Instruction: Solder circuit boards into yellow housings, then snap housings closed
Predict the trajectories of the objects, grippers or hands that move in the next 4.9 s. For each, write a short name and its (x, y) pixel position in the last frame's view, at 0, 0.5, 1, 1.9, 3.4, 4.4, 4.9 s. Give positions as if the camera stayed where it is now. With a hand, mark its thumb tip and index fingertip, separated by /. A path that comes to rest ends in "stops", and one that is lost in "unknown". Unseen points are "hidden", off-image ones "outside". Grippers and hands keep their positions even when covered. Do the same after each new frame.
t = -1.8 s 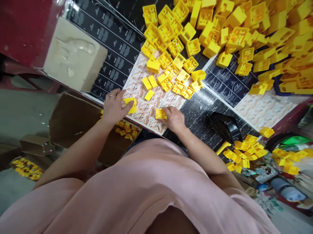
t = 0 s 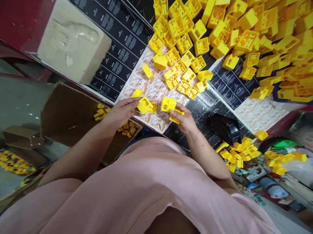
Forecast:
yellow plastic housing: (168, 105) (162, 109) (170, 119) hidden hidden hidden hidden
yellow plastic housing: (145, 105) (142, 108) (163, 113) hidden hidden hidden hidden
yellow plastic housing: hidden hidden hidden hidden (187, 97) (176, 104) hidden
yellow plastic housing: hidden hidden hidden hidden (199, 102) (197, 93) (196, 89)
left hand: (141, 101)/(143, 100) (142, 104)/(142, 102) (164, 113)/(161, 112) (165, 99)/(168, 94) (189, 88)/(191, 97) (174, 102)/(171, 99) (184, 85)/(183, 74)
right hand: (169, 111)/(170, 104) (164, 112)/(162, 108) (162, 124)/(160, 104) (264, 143)/(284, 134) (207, 98)/(189, 96) (173, 105)/(170, 96) (187, 82)/(186, 79)

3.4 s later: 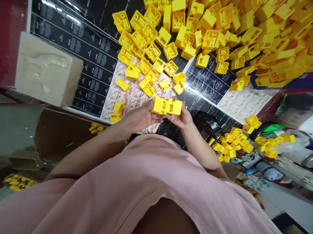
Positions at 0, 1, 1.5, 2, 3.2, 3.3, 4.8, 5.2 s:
yellow plastic housing: (122, 84) (122, 84) (122, 84) (122, 84) (122, 84) (125, 86) (133, 123) (130, 99)
yellow plastic housing: (159, 105) (155, 112) hidden hidden hidden hidden hidden hidden
yellow plastic housing: (175, 107) (173, 98) (172, 94) (175, 112) hidden hidden hidden hidden
yellow plastic housing: hidden hidden (152, 90) (151, 101) hidden hidden hidden hidden
yellow plastic housing: (165, 84) (165, 84) (162, 87) (165, 102) hidden hidden hidden hidden
yellow plastic housing: hidden hidden hidden hidden hidden hidden (146, 116) (141, 102)
left hand: (157, 99)/(165, 104) (151, 111)/(150, 107) (155, 94)/(155, 83) (147, 96)/(157, 97) (130, 97)/(126, 81) (130, 92)/(126, 79) (144, 126)/(154, 106) (137, 99)/(137, 82)
right hand: (180, 103)/(166, 101) (150, 114)/(146, 106) (160, 90)/(162, 85) (166, 110)/(166, 96) (142, 97)/(141, 87) (141, 92)/(141, 85) (165, 105)/(157, 112) (143, 95)/(145, 87)

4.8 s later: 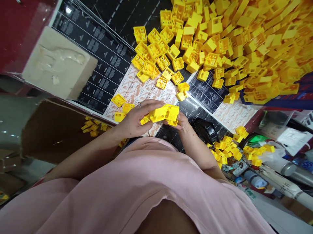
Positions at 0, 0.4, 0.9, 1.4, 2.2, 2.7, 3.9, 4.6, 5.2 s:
yellow plastic housing: (145, 120) (138, 99) hidden hidden hidden hidden hidden hidden hidden
yellow plastic housing: (158, 114) (148, 103) (148, 103) hidden hidden hidden hidden hidden hidden
yellow plastic housing: hidden hidden (150, 85) (160, 96) (168, 105) (136, 104) hidden hidden hidden
yellow plastic housing: hidden hidden (172, 97) (175, 103) (180, 106) (148, 102) hidden hidden hidden
yellow plastic housing: hidden hidden hidden (169, 72) (169, 72) (169, 72) (170, 96) hidden hidden
yellow plastic housing: hidden hidden (155, 71) (155, 71) (155, 71) (155, 71) (160, 91) (148, 103) hidden
yellow plastic housing: hidden hidden (144, 73) (144, 73) (144, 73) (144, 73) (144, 73) (143, 80) (153, 90)
yellow plastic housing: hidden hidden hidden hidden hidden hidden (164, 60) (161, 60) (167, 83)
left hand: (154, 124)/(166, 107) (145, 100)/(146, 86) (149, 76)/(153, 76) (158, 91)/(162, 86) (166, 102)/(170, 96) (142, 106)/(142, 100) (155, 87)/(159, 88) (143, 86)/(139, 73) (152, 98)/(151, 80)
right hand: (172, 108)/(162, 114) (150, 98)/(152, 91) (173, 94)/(164, 89) (181, 104)/(170, 96) (185, 101)/(168, 100) (146, 112)/(148, 102) (167, 104)/(171, 93) (153, 67)/(165, 59) (171, 82)/(161, 87)

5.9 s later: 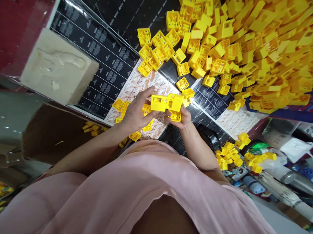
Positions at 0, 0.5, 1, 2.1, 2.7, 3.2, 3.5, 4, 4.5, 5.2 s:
yellow plastic housing: (158, 103) (144, 107) hidden hidden hidden hidden hidden hidden hidden hidden
yellow plastic housing: (175, 102) (156, 105) hidden hidden hidden hidden hidden hidden hidden hidden
yellow plastic housing: (175, 116) (165, 118) hidden hidden hidden hidden hidden hidden hidden hidden
yellow plastic housing: (145, 69) (145, 69) (144, 67) (154, 101) (127, 105) hidden hidden hidden hidden hidden
yellow plastic housing: hidden hidden (156, 64) (174, 103) (145, 114) hidden hidden hidden hidden hidden
yellow plastic housing: (182, 84) (182, 84) (182, 84) (182, 84) (182, 84) (181, 85) (173, 97) (171, 101) (167, 99) (158, 99)
yellow plastic housing: (188, 94) (188, 94) (188, 94) (188, 94) (188, 94) (196, 93) (189, 99) (186, 102) (180, 101) (176, 102)
yellow plastic housing: hidden hidden hidden (176, 117) (159, 118) (196, 106) (189, 115) (185, 118) (180, 117) (176, 120)
left hand: (159, 113)/(155, 88) (144, 112)/(145, 101) (151, 77)/(144, 60) (149, 97)/(159, 96) (132, 103)/(134, 101) (180, 91)/(187, 82) (167, 93)/(175, 95) (165, 97)/(175, 97) (162, 95)/(169, 96) (155, 95)/(164, 97)
right hand: (176, 106)/(169, 103) (159, 111)/(154, 112) (153, 71)/(156, 60) (179, 97)/(165, 101) (149, 121)/(149, 110) (196, 89)/(191, 92) (191, 97)/(181, 99) (191, 100)/(179, 101) (188, 95)/(176, 101) (181, 99)/(168, 103)

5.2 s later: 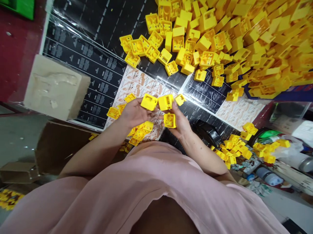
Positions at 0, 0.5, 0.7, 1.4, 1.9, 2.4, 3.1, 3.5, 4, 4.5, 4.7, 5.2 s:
yellow plastic housing: (180, 99) (179, 100) (180, 100) (176, 106) (173, 109) (174, 106) hidden hidden hidden hidden hidden hidden
yellow plastic housing: (171, 68) (171, 68) (172, 72) (160, 98) (159, 102) (163, 102) (146, 111) hidden hidden hidden hidden hidden
yellow plastic housing: hidden hidden hidden hidden hidden hidden hidden hidden (140, 81) (150, 97) (152, 97) (155, 99)
yellow plastic housing: hidden hidden hidden hidden hidden hidden hidden hidden (164, 88) (169, 100) (167, 99) (173, 100)
yellow plastic housing: hidden hidden hidden (167, 56) (167, 56) (167, 56) (167, 56) (168, 53) (169, 75) stops
left hand: (145, 98)/(154, 99) (171, 80)/(169, 66) (177, 81)/(176, 67) (153, 92)/(163, 101) (153, 98)/(162, 104) (160, 99)/(164, 104) (145, 121)/(145, 115) (142, 64)/(138, 34) (141, 81)/(141, 76) (146, 93)/(154, 95) (148, 93)/(153, 94) (153, 98)/(156, 94)
right hand: (170, 99)/(159, 104) (172, 104)/(183, 94) (174, 103)/(181, 96) (168, 110)/(176, 99) (166, 113)/(174, 101) (165, 110)/(172, 100) (256, 134)/(275, 132) (146, 66)/(142, 49) (166, 85)/(160, 80) (172, 93)/(166, 92) (172, 95)/(165, 92) (176, 89)/(162, 92)

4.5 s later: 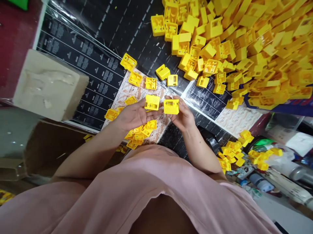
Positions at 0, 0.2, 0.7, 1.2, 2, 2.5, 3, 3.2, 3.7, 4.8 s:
yellow plastic housing: (152, 103) (154, 103) (157, 106) (155, 104) (145, 115) (144, 122) (145, 130) (143, 130) (136, 121) (131, 124)
yellow plastic housing: (171, 107) (169, 106) (175, 106) (172, 106) (169, 104) (160, 109) (154, 116) (152, 116) (166, 108) (164, 112)
left hand: (148, 98)/(156, 100) (150, 98)/(156, 99) (155, 104)/(158, 101) (152, 102)/(159, 97) (145, 108)/(148, 107) (147, 110)/(152, 112) (152, 117)/(154, 119) (148, 117)/(151, 119) (131, 112)/(145, 110) (137, 131)/(135, 121)
right hand: (175, 101)/(168, 98) (175, 103)/(168, 99) (179, 96)/(164, 97) (176, 99)/(172, 97) (176, 97)/(171, 97) (164, 103)/(161, 99) (155, 111)/(154, 104) (158, 108)/(153, 104) (170, 99)/(164, 101) (166, 103)/(155, 107)

